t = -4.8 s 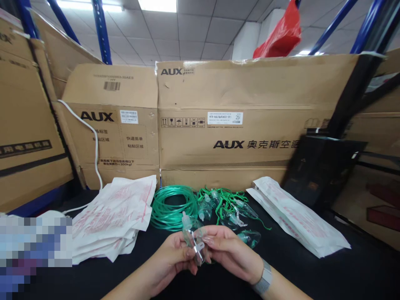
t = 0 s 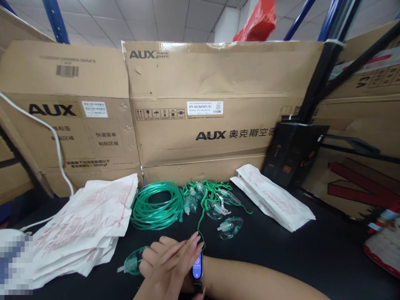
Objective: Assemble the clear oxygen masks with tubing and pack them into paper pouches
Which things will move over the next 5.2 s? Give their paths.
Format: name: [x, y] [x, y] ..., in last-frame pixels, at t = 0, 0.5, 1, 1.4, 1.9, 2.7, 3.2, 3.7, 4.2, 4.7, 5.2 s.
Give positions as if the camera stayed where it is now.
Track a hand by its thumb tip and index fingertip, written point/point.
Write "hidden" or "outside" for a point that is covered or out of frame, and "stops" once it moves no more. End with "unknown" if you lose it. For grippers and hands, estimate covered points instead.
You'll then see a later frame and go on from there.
clear oxygen mask: hidden hidden [161, 223] [181, 215] [178, 226] [178, 222] [175, 227] stops
left hand: [170, 255]/[175, 244] [168, 253]/[174, 247] [174, 265]/[175, 248] [161, 216]/[167, 225] [168, 224]/[176, 243] [173, 228]/[165, 234] [168, 235]/[167, 255] [170, 233]/[169, 252] [172, 234]/[169, 251] [176, 233]/[170, 248] [176, 234]/[167, 248]

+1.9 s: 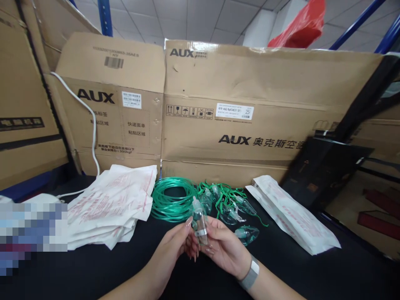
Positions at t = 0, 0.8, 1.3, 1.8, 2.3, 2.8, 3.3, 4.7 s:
left hand: [193, 220]/[197, 239] [195, 225]/[185, 228] [190, 230]/[187, 249] [193, 229]/[189, 246] [194, 230]/[189, 245] [197, 230]/[190, 243] [198, 231]/[187, 242] [199, 233]/[200, 236]
right hand: [206, 228]/[201, 227] [198, 224]/[200, 228] [204, 218]/[195, 232] [204, 222]/[196, 232] [199, 220]/[194, 234] [201, 221]/[197, 232] [202, 222]/[197, 236] [209, 223]/[201, 242]

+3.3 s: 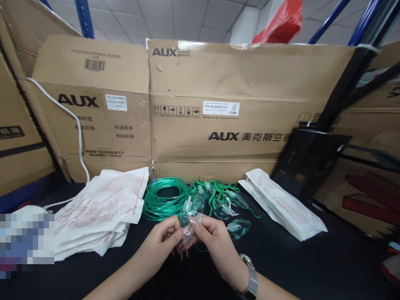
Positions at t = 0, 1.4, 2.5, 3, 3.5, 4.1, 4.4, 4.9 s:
left hand: [188, 228]/[178, 240] [188, 230]/[190, 233] [190, 237]/[192, 224] [189, 230]/[192, 226] [189, 242]/[194, 229] [179, 216]/[190, 223] [181, 228]/[187, 221] [187, 230]/[188, 216]
right hand: [190, 219]/[186, 233] [196, 220]/[189, 238] [195, 225]/[189, 240] [191, 225]/[182, 233] [190, 230]/[188, 239] [199, 226]/[196, 235] [199, 221]/[196, 231] [189, 221]/[185, 229]

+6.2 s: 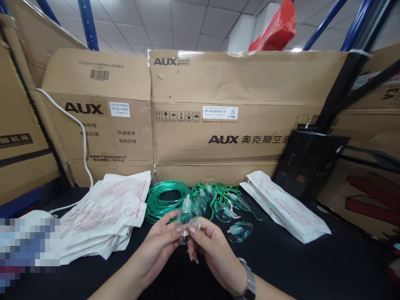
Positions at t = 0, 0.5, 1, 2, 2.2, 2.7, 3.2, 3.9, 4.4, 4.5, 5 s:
left hand: [186, 225]/[185, 212] [190, 231]/[189, 214] [189, 232]/[193, 217] [191, 232]/[191, 219] [190, 229]/[191, 217] [189, 231]/[192, 221] [190, 233]/[191, 223] [189, 233]/[189, 228] [184, 225]/[190, 221] [184, 223]/[189, 219] [184, 228]/[188, 226]
right hand: [191, 225]/[189, 235] [195, 220]/[191, 238] [197, 220]/[191, 239] [197, 219]/[194, 241] [197, 218]/[192, 237] [197, 221]/[195, 236] [193, 222]/[196, 236] [195, 221]/[195, 236] [196, 217]/[189, 233] [195, 216]/[188, 233] [193, 221]/[188, 240]

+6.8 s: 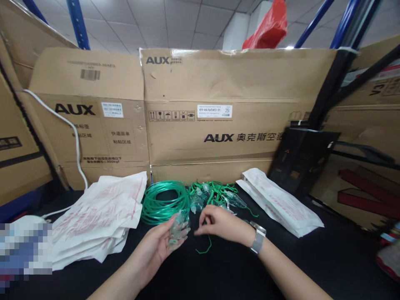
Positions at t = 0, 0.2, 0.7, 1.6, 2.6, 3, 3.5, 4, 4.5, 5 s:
clear oxygen mask: [178, 230] [177, 229] [177, 229] [171, 224] [174, 227] [174, 226] [174, 228] [175, 228] [173, 225] [172, 225]
green elastic strap: [209, 238] [209, 214] [206, 206] [203, 211] stops
left hand: [175, 218]/[181, 214] [175, 218]/[181, 214] [176, 218]/[180, 215] [173, 214]/[173, 209] [175, 214]/[178, 212] [177, 215]/[180, 211] [178, 215]/[182, 212] [181, 220]/[183, 212] [182, 223]/[181, 213] [178, 216]/[177, 210]
right hand: [196, 232]/[202, 227] [203, 262]/[201, 253] [188, 224]/[191, 224] [182, 231]/[184, 237] [186, 228]/[182, 236] [185, 230]/[182, 239] [187, 231]/[182, 241] [188, 231]/[183, 243] [188, 231]/[185, 243] [183, 227]/[184, 225]

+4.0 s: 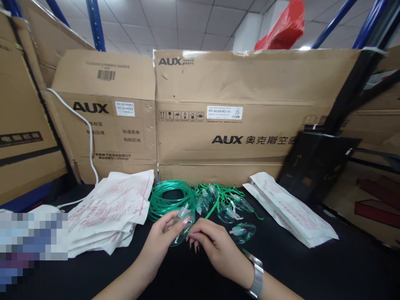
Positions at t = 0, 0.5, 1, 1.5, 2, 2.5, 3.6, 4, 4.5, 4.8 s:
left hand: [188, 220]/[190, 212] [189, 223]/[187, 213] [185, 216]/[183, 210] [186, 217]/[183, 210] [184, 216]/[182, 210] [185, 218]/[181, 210] [187, 221]/[185, 216] [189, 222]/[185, 219] [186, 218]/[185, 216] [181, 213]/[182, 212]
right hand: [194, 231]/[189, 243] [195, 231]/[191, 243] [189, 227]/[190, 225] [192, 226]/[198, 225] [193, 221]/[192, 218] [189, 228]/[190, 231] [188, 239]/[186, 233] [185, 245]/[186, 237] [184, 241]/[188, 229] [186, 238]/[187, 220]

